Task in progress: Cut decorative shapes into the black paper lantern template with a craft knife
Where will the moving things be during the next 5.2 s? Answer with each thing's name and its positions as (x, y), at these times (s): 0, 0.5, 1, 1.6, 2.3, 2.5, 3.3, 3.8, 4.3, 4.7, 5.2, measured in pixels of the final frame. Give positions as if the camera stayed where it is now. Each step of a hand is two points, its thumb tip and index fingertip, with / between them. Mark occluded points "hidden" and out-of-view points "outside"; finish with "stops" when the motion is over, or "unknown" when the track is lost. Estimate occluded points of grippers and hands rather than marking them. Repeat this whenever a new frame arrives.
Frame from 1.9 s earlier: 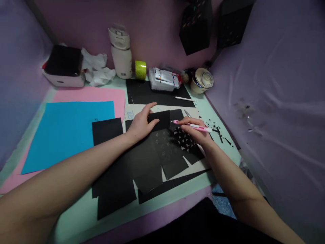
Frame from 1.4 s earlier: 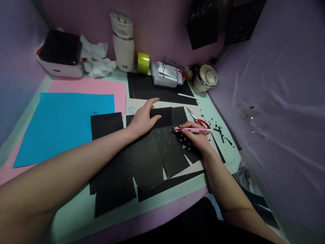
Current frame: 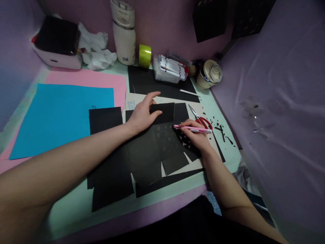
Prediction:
left hand: (159, 112)/(159, 94) (168, 143)/(170, 134) (165, 157)/(173, 136) (170, 163)/(174, 137) unknown
right hand: (182, 128)/(181, 127) (184, 125)/(181, 121) (179, 130)/(180, 129) (178, 131)/(179, 130) stops

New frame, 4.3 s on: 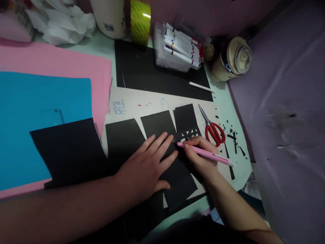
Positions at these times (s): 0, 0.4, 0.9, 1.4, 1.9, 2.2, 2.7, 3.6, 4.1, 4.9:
right hand: (185, 145)/(184, 147) (184, 145)/(184, 147) (185, 144)/(186, 148) (185, 144)/(186, 147) (184, 145)/(184, 147) (184, 144)/(185, 148) (184, 144)/(184, 147) (188, 142)/(187, 140) (188, 142)/(186, 141) (186, 143)/(185, 144)

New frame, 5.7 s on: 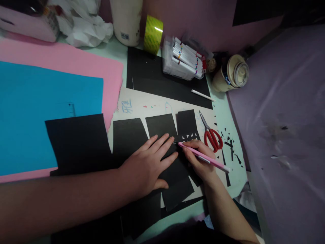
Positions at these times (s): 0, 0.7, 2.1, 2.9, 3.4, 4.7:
black paper lantern template: (131, 173) (131, 173) (131, 173) (131, 173) (131, 173) (140, 164)
left hand: (168, 187)/(179, 153) (169, 187)/(179, 153) (168, 187)/(178, 153) (169, 187)/(178, 153) (168, 185)/(178, 153) (168, 122)/(158, 112)
right hand: (184, 149)/(183, 146) (186, 147)/(185, 145) (183, 148)/(182, 146) (184, 146)/(183, 145) (185, 144)/(184, 143) (193, 151)/(192, 143)

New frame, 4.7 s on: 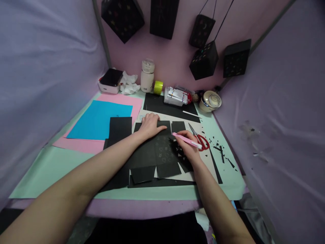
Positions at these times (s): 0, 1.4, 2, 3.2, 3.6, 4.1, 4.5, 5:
left hand: (165, 127)/(159, 121) (165, 125)/(164, 117) stops

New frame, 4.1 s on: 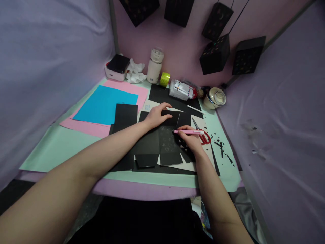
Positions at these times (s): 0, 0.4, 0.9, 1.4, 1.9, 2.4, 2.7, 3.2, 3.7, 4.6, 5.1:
pink craft knife: (189, 132) (189, 130) (193, 129) (191, 130) (190, 130) (190, 130) (194, 129) (177, 133) (176, 133) (200, 129) (187, 137)
right hand: (179, 131)/(178, 131) (179, 130)/(179, 130) (184, 128)/(183, 129) (181, 129)/(181, 130) (180, 129)/(180, 130) (181, 129)/(180, 129) (186, 126)/(184, 124) (177, 130)/(172, 124) (175, 131)/(172, 127) (194, 123)/(188, 122) (181, 133)/(180, 131)

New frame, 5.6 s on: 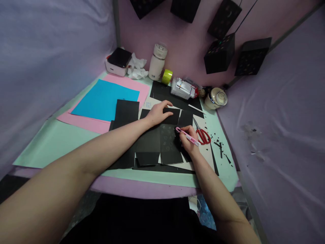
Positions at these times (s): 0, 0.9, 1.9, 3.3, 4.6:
left hand: (171, 114)/(172, 107) (172, 114)/(172, 107) (170, 117)/(170, 108) (172, 124)/(173, 119) (172, 124)/(172, 120)

